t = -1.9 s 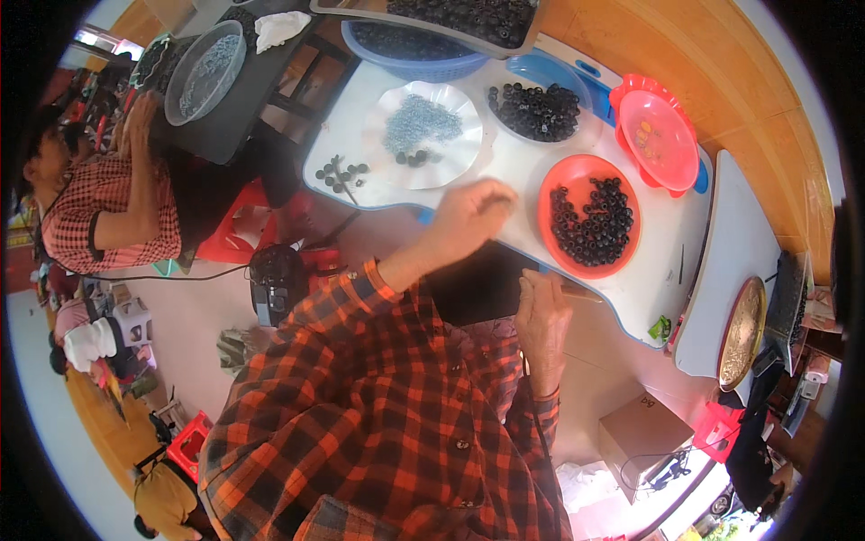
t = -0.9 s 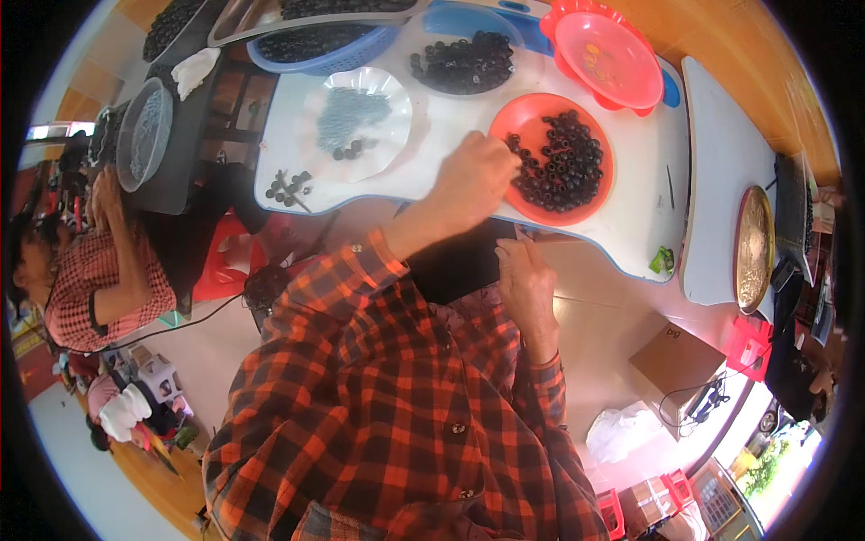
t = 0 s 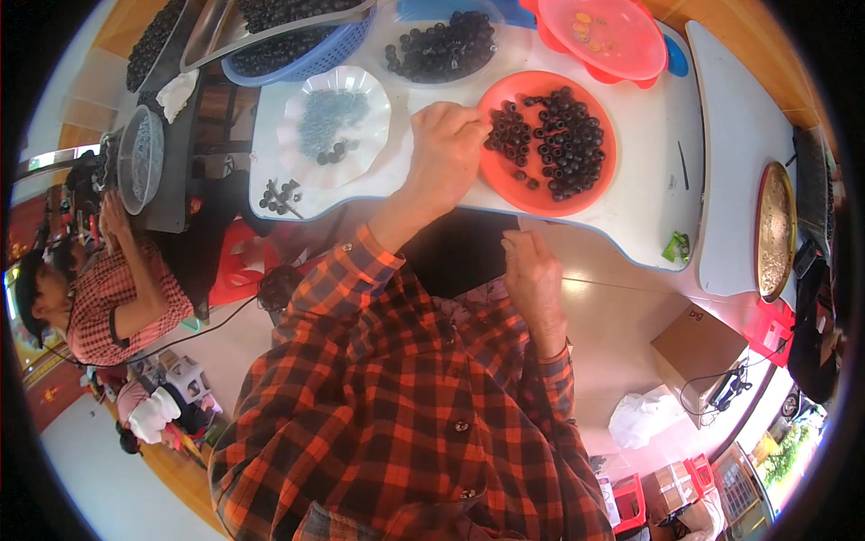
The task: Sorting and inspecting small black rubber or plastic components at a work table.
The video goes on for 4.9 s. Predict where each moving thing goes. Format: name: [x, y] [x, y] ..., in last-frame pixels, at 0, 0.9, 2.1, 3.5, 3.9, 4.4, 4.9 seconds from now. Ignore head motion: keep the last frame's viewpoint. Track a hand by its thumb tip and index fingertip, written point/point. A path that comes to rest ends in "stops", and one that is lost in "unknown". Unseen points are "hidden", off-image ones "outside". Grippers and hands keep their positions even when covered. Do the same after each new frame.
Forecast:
handful of small black rings: [508, 134] [511, 130] [516, 120] [521, 113] [523, 110] [516, 112] [516, 112]
left hand: [481, 140]/[490, 129] [495, 172]/[495, 154] [492, 162]/[500, 152] [518, 192]/[532, 180] [516, 194]/[532, 185] [535, 196]/[541, 184] [543, 196]/[541, 189]

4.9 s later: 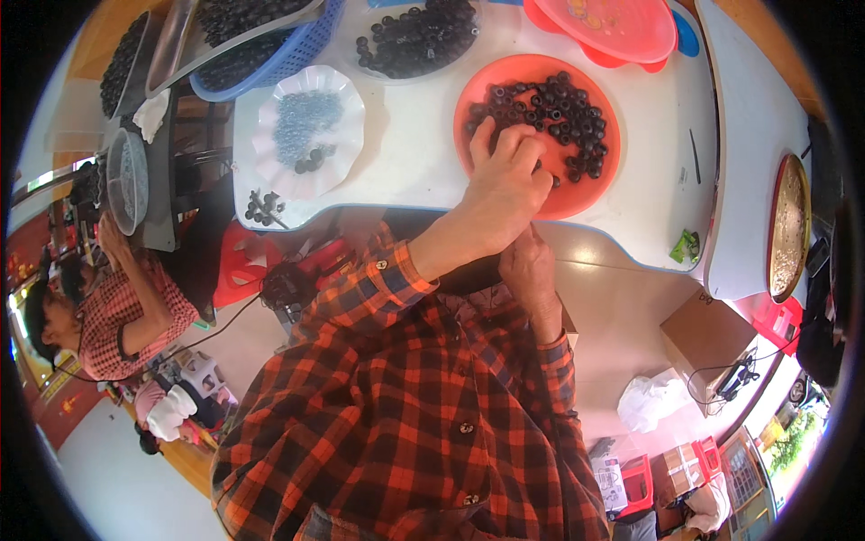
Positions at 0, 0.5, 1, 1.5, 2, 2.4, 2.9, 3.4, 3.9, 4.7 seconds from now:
handful of small black rings: [499, 108] [499, 108] [499, 108] [499, 108] [499, 108] [499, 108] [499, 108] [494, 127] [497, 126] [495, 117]
left hand: [539, 193]/[538, 185] [541, 219]/[533, 197] [537, 227]/[533, 207] [530, 226]/[530, 212] [497, 191]/[513, 192] [521, 233]/[525, 220] [551, 202]/[565, 183] [537, 203]/[561, 190] [506, 196]/[527, 191] [540, 183]/[572, 168]
right hand: [506, 234]/[513, 223] [513, 238]/[516, 226] [518, 236]/[520, 233] [521, 232]/[522, 227] [526, 239]/[528, 233] [529, 250]/[534, 237] [546, 239]/[546, 236] [550, 234]/[550, 228] stops

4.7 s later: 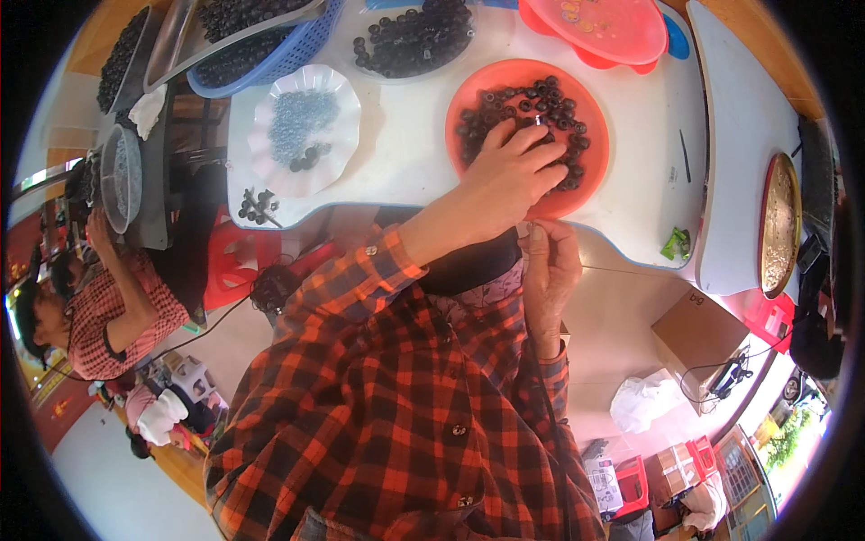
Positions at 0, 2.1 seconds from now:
left hand: [531, 182]/[562, 167] [521, 130]/[526, 118]

